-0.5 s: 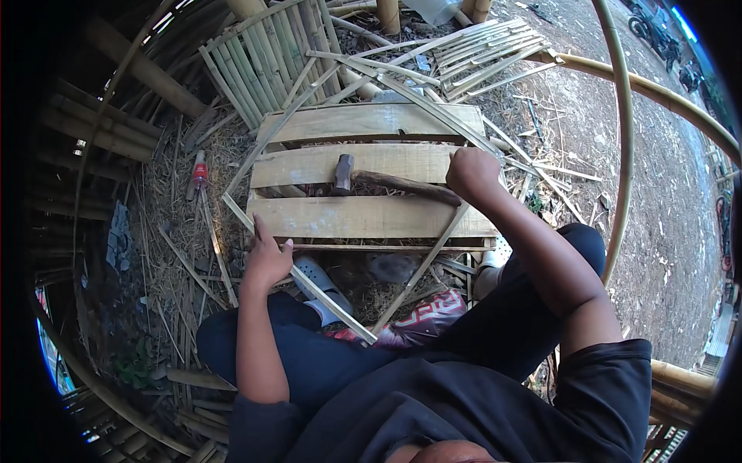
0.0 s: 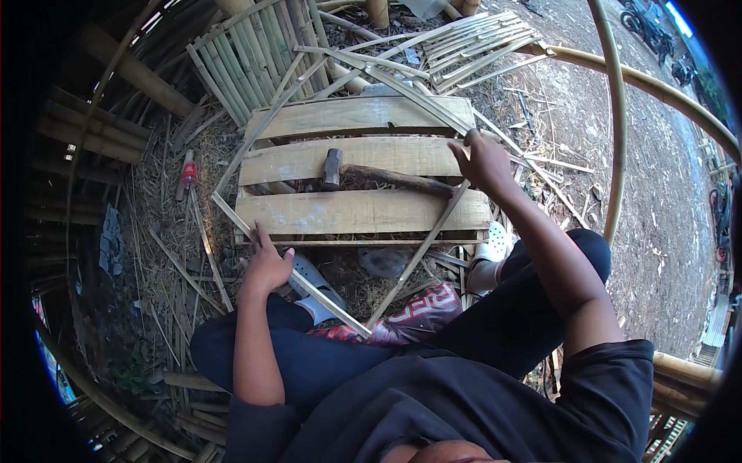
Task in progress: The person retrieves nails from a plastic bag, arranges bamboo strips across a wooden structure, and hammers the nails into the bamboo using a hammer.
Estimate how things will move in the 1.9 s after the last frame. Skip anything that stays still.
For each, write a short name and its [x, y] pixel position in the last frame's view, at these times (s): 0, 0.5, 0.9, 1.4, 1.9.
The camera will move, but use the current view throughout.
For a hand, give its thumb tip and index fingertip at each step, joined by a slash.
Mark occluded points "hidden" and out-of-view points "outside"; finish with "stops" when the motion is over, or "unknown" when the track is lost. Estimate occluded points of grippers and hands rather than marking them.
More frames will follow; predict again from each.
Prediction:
left hand: [289, 253]/[251, 221] [305, 252]/[275, 217] [299, 246]/[262, 212] [298, 241]/[258, 210] [328, 243]/[305, 204]
right hand: [446, 148]/[470, 145] [465, 137]/[469, 136] [469, 125]/[487, 130] [441, 177]/[461, 179] [490, 192]/[509, 205]

